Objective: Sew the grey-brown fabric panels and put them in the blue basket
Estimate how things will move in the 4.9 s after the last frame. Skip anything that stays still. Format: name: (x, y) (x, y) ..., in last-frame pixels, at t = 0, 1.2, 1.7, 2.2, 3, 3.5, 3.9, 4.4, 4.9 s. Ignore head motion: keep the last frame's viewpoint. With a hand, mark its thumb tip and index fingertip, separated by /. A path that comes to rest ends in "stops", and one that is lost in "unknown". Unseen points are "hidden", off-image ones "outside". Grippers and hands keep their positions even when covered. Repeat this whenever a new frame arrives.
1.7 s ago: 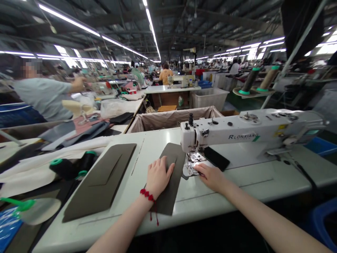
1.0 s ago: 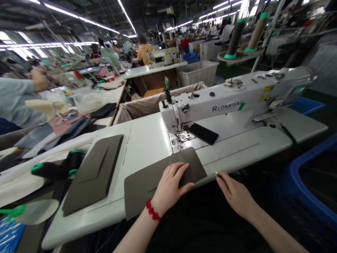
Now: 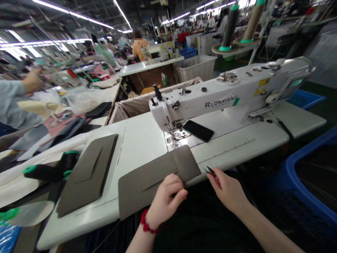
grey-brown fabric panel: (157, 180) hidden hidden (88, 173) stops
grey-brown fabric panel: hidden hidden (313, 195) (336, 150) (160, 191) (171, 179) (171, 175) (170, 174) (168, 169)
small thread snips: (211, 171) hidden hidden hidden (178, 155) stops
right hand: (209, 177)/(211, 177) (319, 190)/(323, 193) (323, 193)/(326, 190) outside (183, 156)/(177, 152) (184, 152)/(175, 145) stops

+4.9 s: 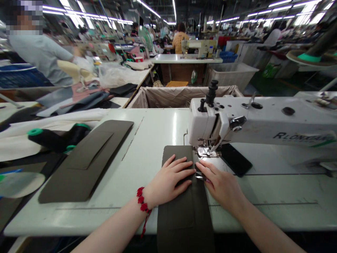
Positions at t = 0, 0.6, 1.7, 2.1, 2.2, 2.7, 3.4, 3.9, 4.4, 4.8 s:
grey-brown fabric panel: (183, 197) (181, 180) (177, 141) (177, 134) (177, 132) (177, 131) (176, 131) (158, 193) (159, 212) (162, 220)
small thread snips: (200, 176) (200, 177) (200, 177) (200, 178) (201, 177) (202, 177) (201, 177) (204, 176) (256, 233) (243, 241)
left hand: (190, 183)/(197, 172) (188, 178)/(195, 169) (187, 176)/(194, 166) (187, 173)/(190, 158) (188, 173)/(190, 156) (188, 173)/(190, 155) (188, 173)/(187, 153) (172, 171)/(170, 157) (196, 242)/(203, 202) (224, 240)/(228, 232)
right hand: (208, 178)/(197, 164) (208, 179)/(197, 164) (208, 179)/(197, 164) (208, 179)/(198, 165) (208, 179)/(198, 165) (209, 179)/(198, 165) (207, 178)/(198, 165) (212, 183)/(202, 171) (254, 243)/(250, 242) outside/(244, 251)

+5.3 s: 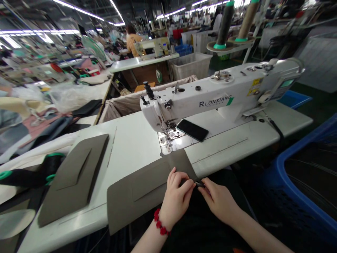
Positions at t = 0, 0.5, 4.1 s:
grey-brown fabric panel: (151, 188) (158, 193) hidden
small thread snips: (199, 183) (205, 184) (229, 137)
left hand: (192, 186)/(196, 187) (152, 184)/(143, 171) (236, 141)/(238, 131)
right hand: (203, 187)/(203, 191) (197, 188)/(196, 183) (308, 198)/(309, 194)

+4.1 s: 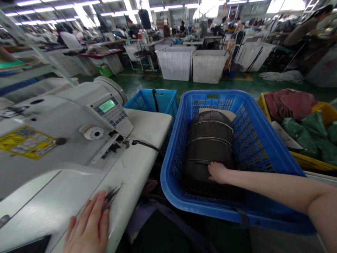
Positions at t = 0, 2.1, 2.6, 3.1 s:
right hand: (209, 175)/(208, 169) (216, 140)/(212, 128) (213, 136)/(209, 127) (210, 133)/(209, 127)

